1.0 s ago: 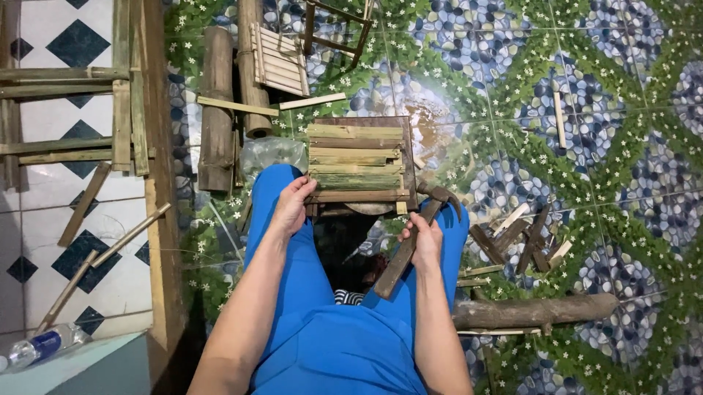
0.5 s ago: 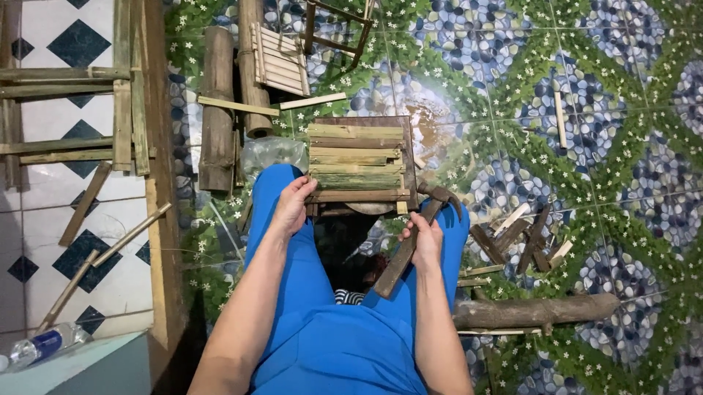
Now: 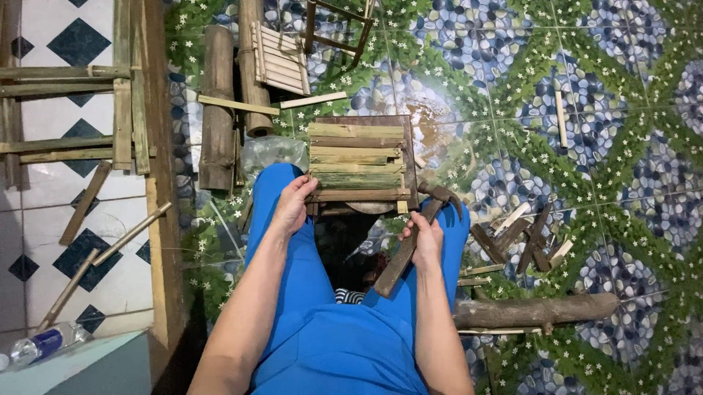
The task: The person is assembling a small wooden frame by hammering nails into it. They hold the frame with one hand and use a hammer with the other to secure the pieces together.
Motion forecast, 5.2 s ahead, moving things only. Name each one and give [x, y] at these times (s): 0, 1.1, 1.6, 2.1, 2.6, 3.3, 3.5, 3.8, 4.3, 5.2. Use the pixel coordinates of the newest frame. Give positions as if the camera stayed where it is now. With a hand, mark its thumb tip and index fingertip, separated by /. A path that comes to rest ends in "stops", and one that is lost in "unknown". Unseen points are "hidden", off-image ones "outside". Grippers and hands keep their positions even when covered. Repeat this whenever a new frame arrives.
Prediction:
claw hammer with wooden handle: [416, 233] [414, 220] [417, 244] [416, 242] [409, 230] [413, 219] [410, 226] [392, 240] [354, 215] [347, 208]
left hand: [315, 179]/[312, 180] [326, 186]/[321, 182] [325, 187]/[320, 183] [326, 186]/[321, 182] [325, 186]/[319, 183] [326, 188]/[320, 185] [329, 185]/[323, 182] [314, 174]/[312, 175] [318, 178]/[316, 171] [319, 178]/[318, 171]
right hand: [412, 212]/[418, 215] [407, 207]/[409, 210] [408, 230]/[409, 235] [409, 228]/[410, 232] [401, 217]/[403, 220] [402, 207]/[407, 208] [403, 214]/[405, 215] [381, 224]/[383, 228] [340, 206]/[344, 200] [333, 198]/[337, 195]

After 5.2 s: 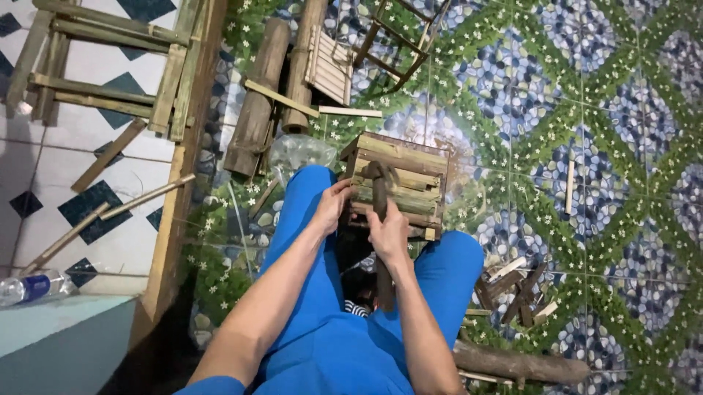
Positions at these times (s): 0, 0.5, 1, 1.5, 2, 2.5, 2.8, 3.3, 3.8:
claw hammer with wooden handle: [382, 225] [440, 270] [437, 263] [443, 252] [445, 242] [439, 232] [445, 222] [451, 233] [430, 262]
left hand: [357, 189]/[355, 182] [370, 200]/[361, 180] stops
right hand: [373, 213]/[376, 210] [437, 256]/[435, 259] [435, 251]/[435, 252] [439, 238]/[441, 236] [441, 230]/[443, 229] [437, 215]/[438, 217] [443, 215]/[443, 218] [446, 218]/[447, 221] [428, 242]/[435, 242]

